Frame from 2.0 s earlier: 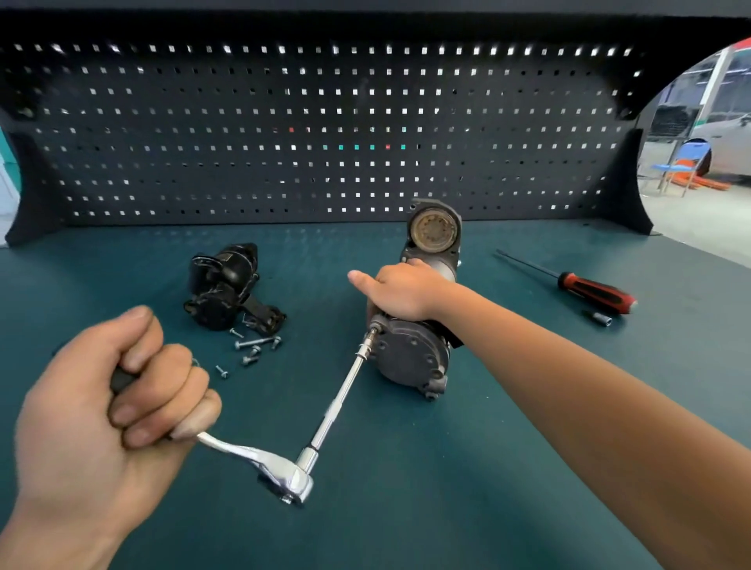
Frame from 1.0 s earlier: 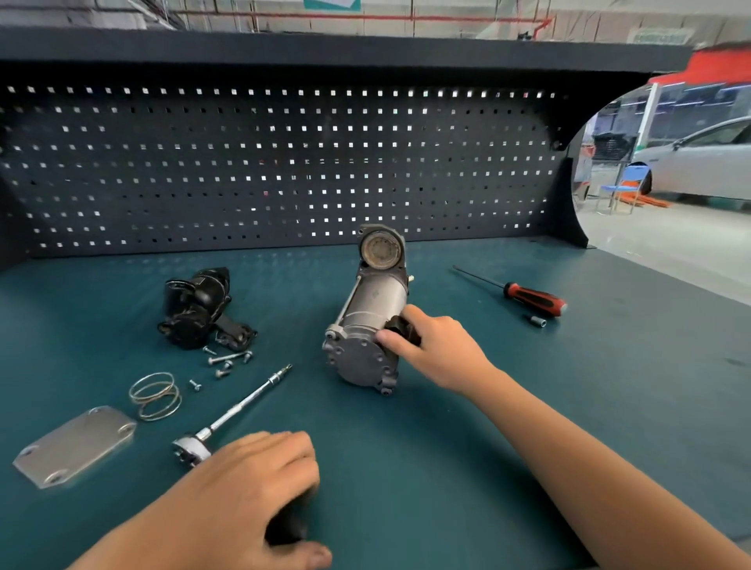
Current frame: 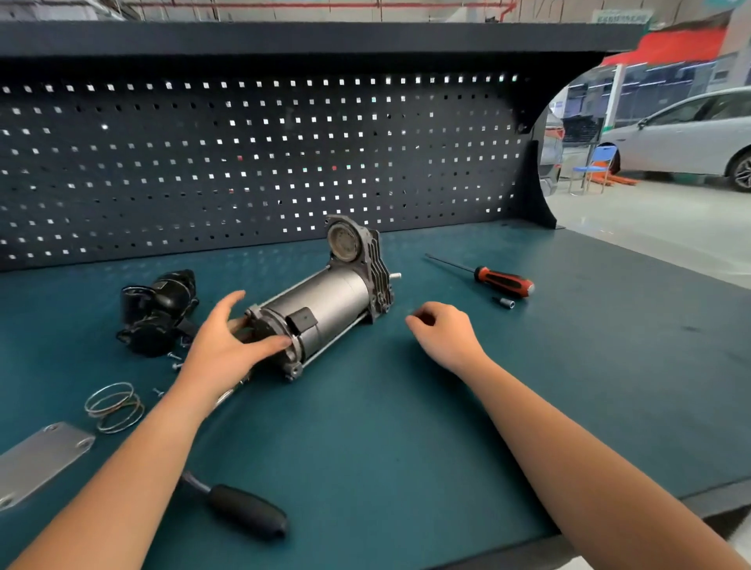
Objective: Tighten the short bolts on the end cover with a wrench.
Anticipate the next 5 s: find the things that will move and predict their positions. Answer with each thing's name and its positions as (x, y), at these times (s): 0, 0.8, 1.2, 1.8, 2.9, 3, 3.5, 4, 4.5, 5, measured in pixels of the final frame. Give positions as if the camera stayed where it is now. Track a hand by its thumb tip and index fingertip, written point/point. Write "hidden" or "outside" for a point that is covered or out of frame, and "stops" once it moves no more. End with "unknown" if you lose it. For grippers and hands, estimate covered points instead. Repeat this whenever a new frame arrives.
gray cylindrical motor: (326, 306) (342, 307) (344, 304) (348, 303) (353, 302) (352, 301) (331, 304) (313, 307) (319, 312) (331, 312)
left hand: (292, 341)/(252, 287) (266, 414)/(266, 365) (261, 373)/(275, 360) (309, 335)/(312, 330) (384, 248)/(355, 226) (380, 236)/(350, 219) (328, 223)/(307, 226) (279, 237)/(266, 254) (273, 265)/(262, 285) (292, 286)/(278, 296)
right hand: (410, 314)/(408, 321) (344, 333)/(374, 281) (342, 359)/(374, 278) (355, 359)/(379, 312) (364, 313)/(386, 326) (356, 309)/(393, 327) (324, 310)/(375, 318) (296, 324)/(344, 315) (314, 352)/(342, 320) (302, 352)/(335, 310)

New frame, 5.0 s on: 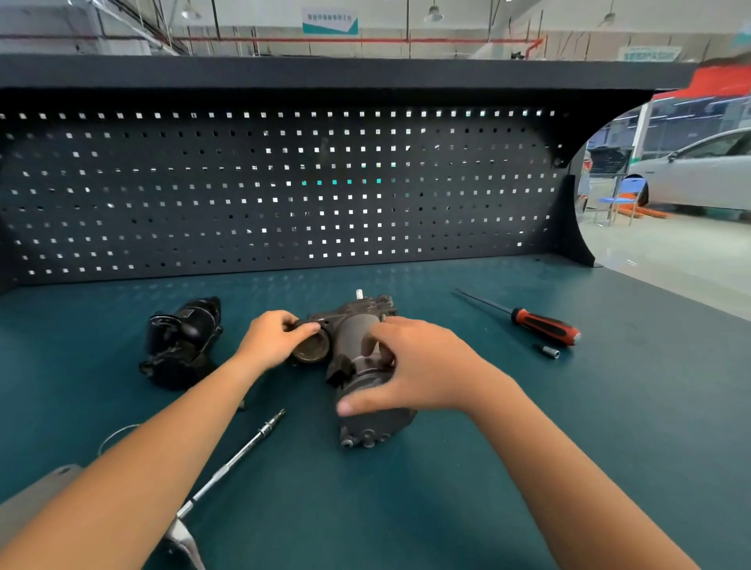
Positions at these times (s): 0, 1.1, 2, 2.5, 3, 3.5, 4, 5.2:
ratchet wrench with extension and black grip: (182, 537) outside outside (348, 508) (347, 541) (341, 528) (455, 450) (356, 459)
left hand: (319, 322)/(304, 331) outside (192, 534)/(272, 539) unknown
right hand: (334, 407)/(369, 359) (433, 350)/(432, 355) (372, 382)/(362, 397) (375, 375)/(367, 394) (373, 378)/(370, 395) (369, 383)/(359, 395) (366, 396)/(366, 435) (363, 386)/(365, 398)

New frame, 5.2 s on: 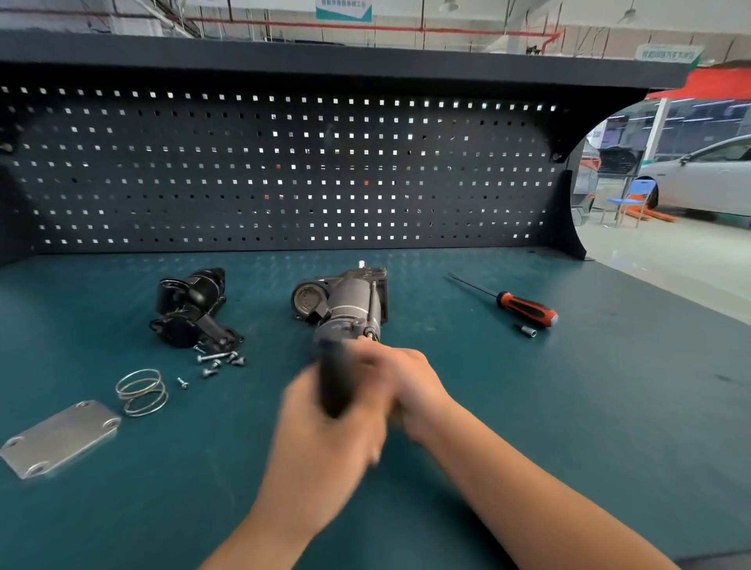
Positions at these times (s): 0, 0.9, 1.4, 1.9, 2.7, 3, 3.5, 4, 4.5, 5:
ratchet wrench with extension and black grip: (336, 394) (341, 434) (429, 393) (322, 441) (309, 442) (313, 430) (325, 337) (293, 424) (298, 422) (329, 382)
gray cylindrical motor: (351, 313) (351, 313) (351, 313) (351, 313) (344, 317) (343, 318) (336, 300) (341, 319) (343, 318) (347, 313)
left hand: (398, 360)/(390, 389) (327, 358)/(310, 306) (442, 397)/(489, 363) (273, 346)/(257, 339) (235, 373)/(220, 370) (274, 343)/(254, 328) (364, 335)/(364, 304) (228, 324)/(214, 321) (287, 324)/(274, 301) (364, 383)/(371, 356)
right hand: (349, 344)/(350, 353) (357, 334)/(350, 373) unknown

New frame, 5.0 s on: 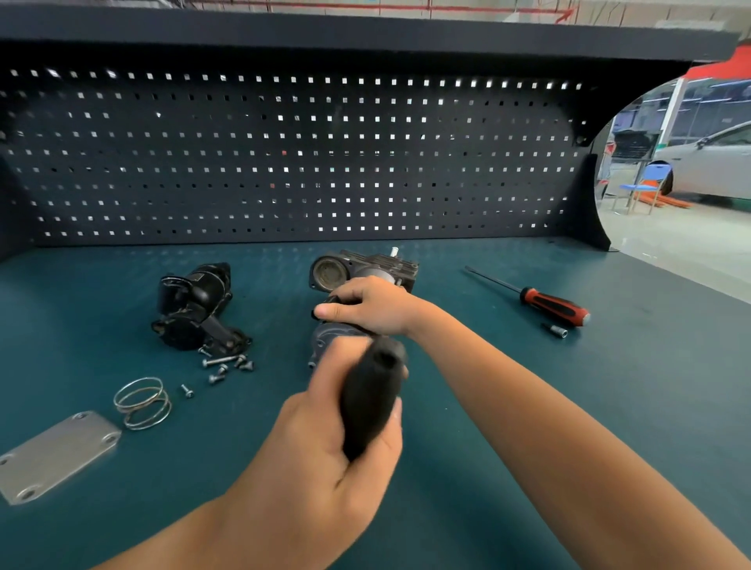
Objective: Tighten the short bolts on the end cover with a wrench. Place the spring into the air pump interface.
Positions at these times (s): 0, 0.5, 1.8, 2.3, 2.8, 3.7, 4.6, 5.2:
ratchet wrench with extension and black grip: (364, 423) (262, 481) outside (77, 473) stops
gray cylindrical motor: (364, 314) (349, 317) (349, 318) (362, 312) (394, 299) (416, 318) (391, 336) (391, 336)
metal coil spring: (142, 403) (142, 403) (142, 403) (142, 403) (142, 403) (142, 403) (143, 403) (289, 325)
left hand: (404, 420)/(418, 392) (304, 374)/(275, 364) (165, 495)/(186, 448) (305, 381)/(284, 317) (405, 364)/(371, 306) (412, 362)/(387, 323) (135, 407)/(145, 399) (263, 319)/(278, 323)
right hand: (311, 306)/(339, 321) (291, 303)/(324, 313) (288, 307)/(321, 296) (320, 302)/(340, 310) (373, 312)/(371, 302) (424, 337)/(423, 313) (421, 332)/(417, 307) (281, 343)/(293, 321)

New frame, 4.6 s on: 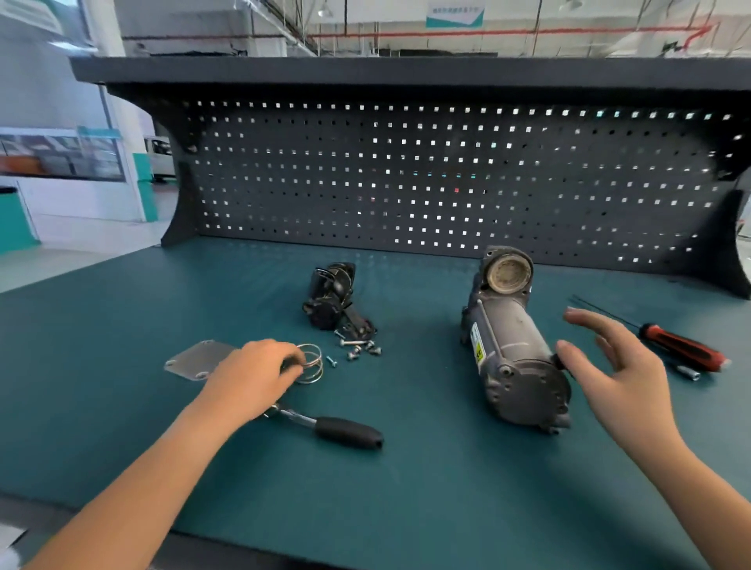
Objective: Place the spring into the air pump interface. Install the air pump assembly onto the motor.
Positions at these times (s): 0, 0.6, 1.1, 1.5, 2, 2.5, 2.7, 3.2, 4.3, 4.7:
metal coil spring: (306, 363) (452, 316) (514, 277) (509, 278) (509, 278) (510, 279) (510, 279) (509, 279) hidden hidden
black air pump assembly: (330, 295) (330, 295) (330, 295) (335, 291) (332, 293) (324, 290) (318, 280) (425, 279) (543, 288) (532, 289)
left hand: (302, 365)/(305, 361) (423, 309)/(440, 313) (384, 275)/(379, 235) (336, 296)/(324, 269) (336, 300)/(313, 267) (336, 304)/(310, 279) (329, 278)/(321, 271) (406, 322)/(391, 259) (538, 299)/(513, 300) (492, 289)/(515, 292)
right hand: (554, 343)/(559, 319) (450, 328)/(456, 313) (525, 270)/(531, 265) (518, 285)/(522, 279) (516, 278)/(522, 276) (526, 276)/(527, 282) (525, 277)/(524, 283) (523, 279)/(518, 282) (566, 244)/(520, 283) (565, 247)/(519, 283)

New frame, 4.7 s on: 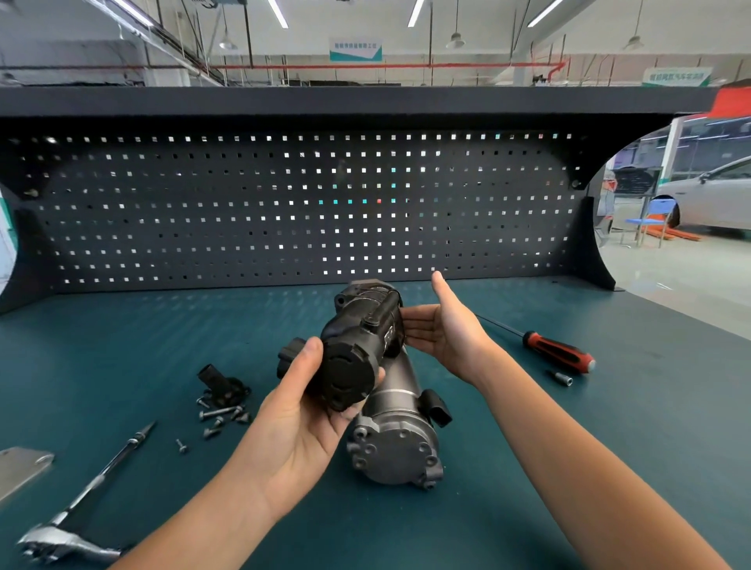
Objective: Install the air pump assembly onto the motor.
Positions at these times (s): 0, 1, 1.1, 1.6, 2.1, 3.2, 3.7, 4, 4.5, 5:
gray cylindrical motor: (393, 397) (390, 415) (392, 417) (374, 417) stops
black air pump assembly: (356, 342) (382, 345) (383, 346) (383, 347) (383, 344) (373, 342) (380, 337) (376, 340) stops
left hand: (320, 344)/(359, 339) (380, 382)/(362, 358) (388, 391)/(364, 358) (382, 389)/(364, 346) (390, 370)/(373, 357) (360, 271)/(374, 277) (353, 257)/(376, 274) (342, 260)/(369, 270) (351, 304)/(350, 272) (353, 296)/(351, 270)
right hand: (428, 273)/(390, 315) (392, 279)/(375, 299) (394, 277)/(370, 306) (422, 341)/(393, 296) (378, 421)/(401, 318) (342, 403)/(384, 316) (362, 395)/(390, 336) (356, 403)/(386, 337) (367, 397)/(392, 341) (371, 395)/(389, 348)

